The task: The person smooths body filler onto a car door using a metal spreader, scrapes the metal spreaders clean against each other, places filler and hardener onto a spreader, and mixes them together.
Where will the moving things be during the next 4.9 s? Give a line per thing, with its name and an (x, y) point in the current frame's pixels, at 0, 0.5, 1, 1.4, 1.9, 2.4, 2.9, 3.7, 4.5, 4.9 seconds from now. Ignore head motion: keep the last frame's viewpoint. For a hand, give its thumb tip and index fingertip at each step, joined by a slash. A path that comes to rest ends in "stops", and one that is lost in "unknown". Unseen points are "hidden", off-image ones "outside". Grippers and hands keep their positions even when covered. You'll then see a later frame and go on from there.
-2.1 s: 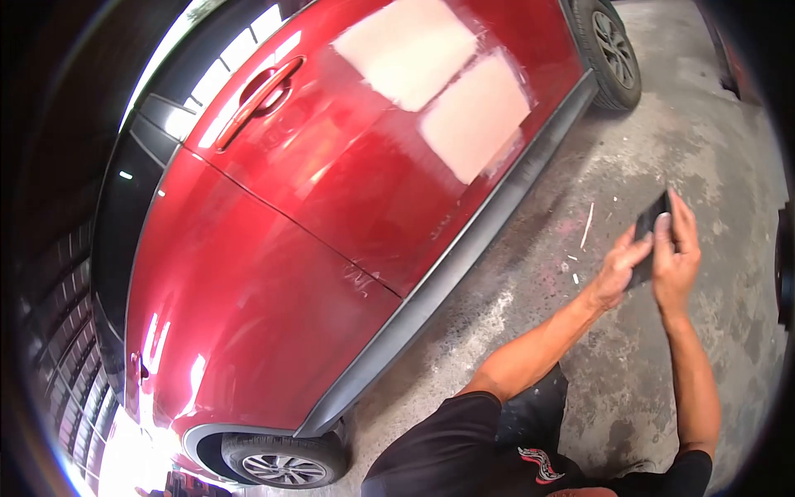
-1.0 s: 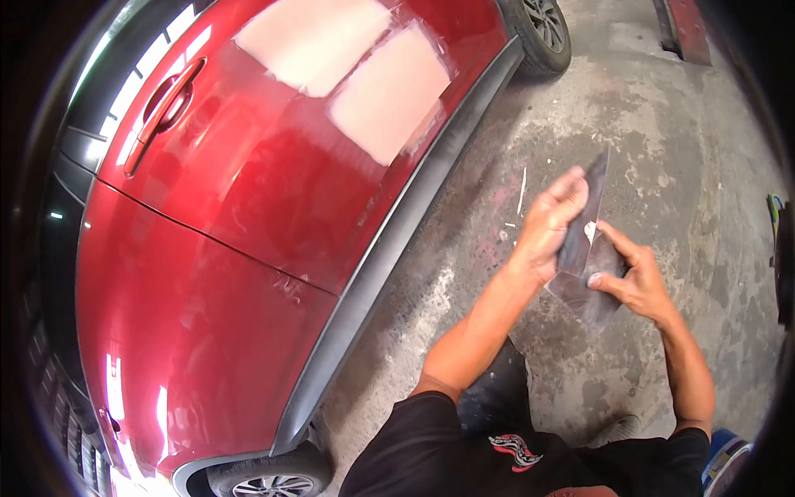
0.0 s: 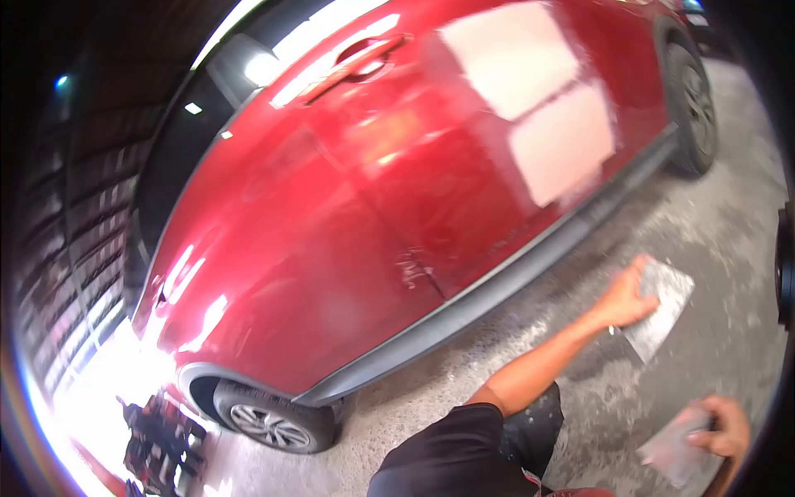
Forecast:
metal spreader: (657, 308) (688, 350) (736, 399) (723, 438) (727, 422) (716, 439) (691, 468) hidden (715, 412) (697, 429)
metal spreader: (678, 447) (714, 442) (723, 443) (733, 444) (727, 438) (705, 462) hidden hidden (703, 436) (719, 442)
left hand: (652, 301)/(652, 264) (694, 350)/(699, 328) (727, 389)/(740, 393) (729, 423)/(735, 436) (718, 406)/(731, 433) (721, 428)/(709, 437) (702, 459)/(721, 414) (711, 387)/(718, 377) (713, 416)/(718, 392) (709, 381)/(712, 384)
right hand: (688, 442)/(694, 422) (714, 452)/(727, 443) (687, 470)/(717, 435) unknown

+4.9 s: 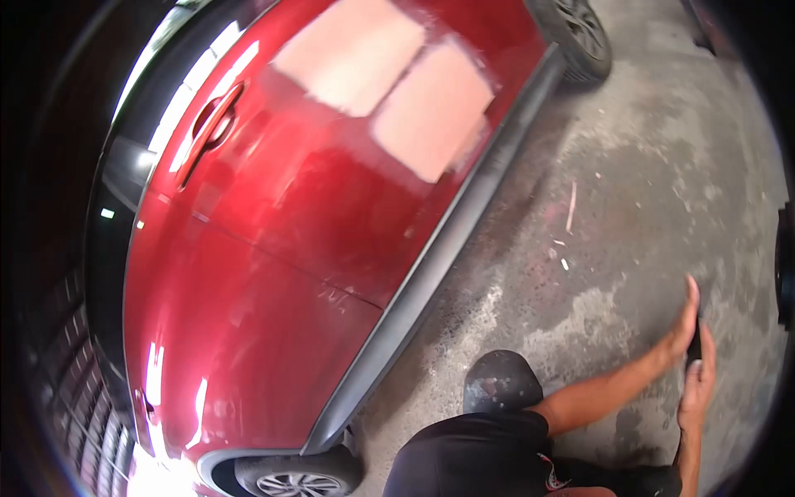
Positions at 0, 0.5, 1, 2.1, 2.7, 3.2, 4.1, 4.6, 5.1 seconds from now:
metal spreader: (694, 333) (728, 372) (729, 379) (725, 310) (709, 327) (734, 332) (727, 396) (707, 308) (691, 305)
metal spreader: (727, 335) (749, 331) hidden (696, 350) hidden hidden hidden (735, 375) (751, 353)
left hand: (685, 282)/(692, 280) (735, 363)/(741, 330) (716, 400)/(740, 354) (695, 286)/(735, 301) (717, 322)/(722, 300) (722, 332)/(732, 307) (709, 426)/(731, 383) (696, 281)/(685, 257) (691, 277)/(714, 267)
right hand: (697, 359)/(702, 327) (742, 348)/(755, 334) (747, 330)/(731, 334) (674, 375)/(701, 330) (718, 351)/(726, 329) (721, 345)/(731, 322) (726, 357)/(738, 337) (752, 341)/(763, 334) (665, 385)/(681, 339)

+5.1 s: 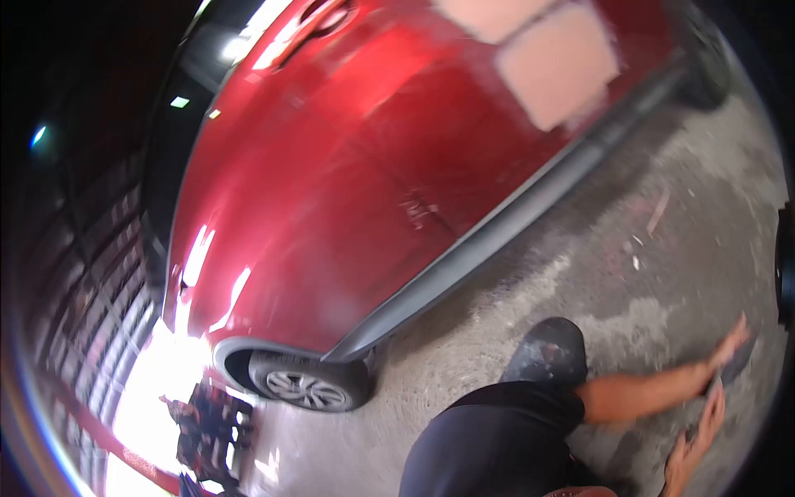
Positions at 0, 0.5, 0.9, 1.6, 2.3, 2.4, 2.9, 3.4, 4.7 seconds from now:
metal spreader: (735, 360) (734, 431) (750, 372) hidden (758, 381) (740, 372) (748, 381) (749, 384) (749, 368)
metal spreader: hidden hidden (731, 404) hidden (737, 407) (728, 403) (726, 400) (727, 404) (714, 405)

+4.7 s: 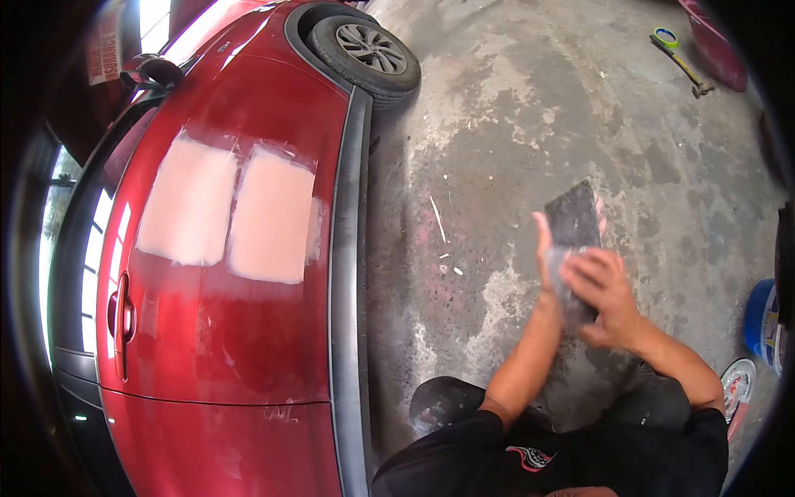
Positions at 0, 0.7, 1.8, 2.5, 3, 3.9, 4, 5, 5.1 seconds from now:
metal spreader: (574, 221) (621, 261) (619, 284) (593, 257) (519, 183) (633, 212) (628, 219) hidden hidden
metal spreader: (573, 288) (641, 200) (634, 268) (665, 258) (654, 253) (647, 274) (647, 271) (652, 237) (651, 232)
left hand: (539, 224)/(577, 212) (623, 253)/(626, 217) (618, 241)/(630, 251) (595, 248)/(601, 236) (522, 189)/(501, 163) (626, 197)/(616, 191) (620, 199)/(608, 191) (664, 293)/(659, 249) (664, 301)/(657, 253)
right hand: (578, 320)/(565, 273) (638, 206)/(640, 185) (633, 234)/(634, 218) (677, 247)/(684, 226) (661, 250)/(669, 246) (651, 240)/(644, 216) (659, 228)/(651, 211) (665, 248)/(642, 223) (665, 245)/(637, 228)

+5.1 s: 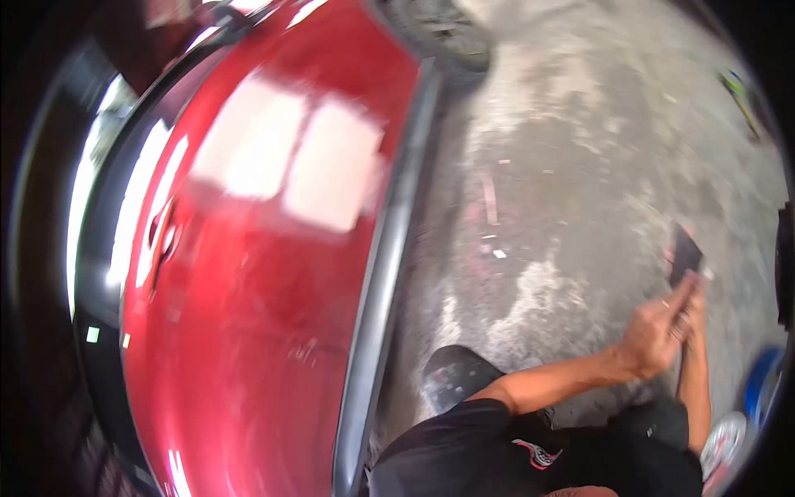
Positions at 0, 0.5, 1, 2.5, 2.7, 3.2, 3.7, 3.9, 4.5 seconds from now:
metal spreader: hidden (649, 223) (686, 302) (711, 267) (695, 271) (622, 240) (623, 242) (642, 238) (641, 255)
metal spreader: (684, 256) (662, 281) (688, 258) (706, 243) (706, 260) (664, 272) (602, 308) (627, 273) (654, 251)
left hand: (682, 314)/(684, 268) (649, 222)/(654, 260) (682, 295)/(678, 294) (714, 288)/(714, 248) (699, 253)/(694, 229) (608, 222)/(620, 220) (599, 214)/(640, 211) (595, 231)/(649, 222) (638, 238)/(648, 234)
right hand: (695, 270)/(673, 250) (656, 314)/(668, 244) (708, 261)/(685, 241) (740, 257)/(710, 225) (722, 259)/(701, 230) (674, 294)/(687, 238) (617, 340)/(598, 295) (622, 299)/(626, 251) (649, 283)/(663, 242)

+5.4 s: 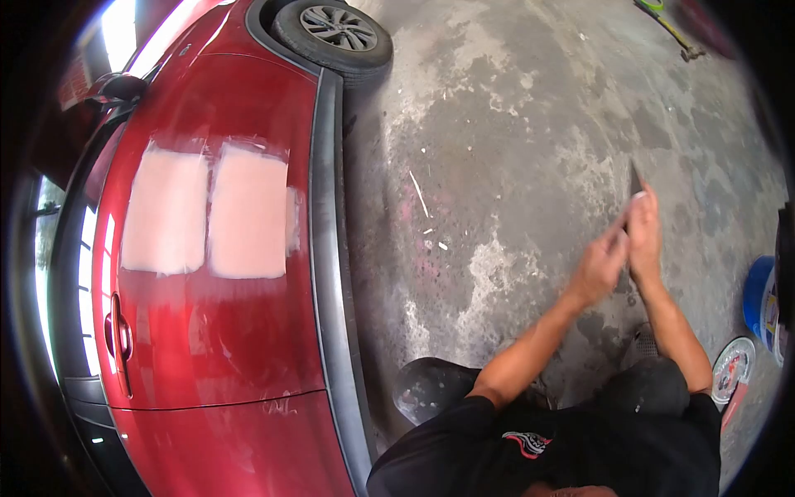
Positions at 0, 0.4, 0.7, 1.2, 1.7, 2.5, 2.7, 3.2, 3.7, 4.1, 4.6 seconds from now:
metal spreader: (574, 203) (566, 195) (595, 213) (551, 205) (565, 208) (585, 239) (571, 233) (550, 201) (580, 220) (601, 240) (625, 253)
metal spreader: (636, 193) (611, 236) (625, 235) (641, 199) (690, 197) (661, 229) (634, 243) (649, 224) (636, 222) (699, 155) (633, 188)
left hand: (625, 237)/(626, 207) (575, 214)/(565, 182) (622, 235)/(593, 189) (542, 189)/(550, 172) (561, 213)/(555, 180) (585, 258)/(580, 252) (574, 256)/(569, 244) (536, 197)/(535, 181) (556, 203)/(561, 193) (584, 227)/(600, 214) (619, 248)/(628, 228)
right hand: (632, 205)/(633, 179) (630, 211)/(618, 202) (619, 216)/(608, 215) (669, 258)/(664, 192) (694, 223)/(697, 200) (682, 188)/(676, 180) (644, 209)/(639, 205) (668, 207)/(667, 187) (653, 257)/(630, 240) (707, 160)/(712, 142) (654, 202)/(647, 187)

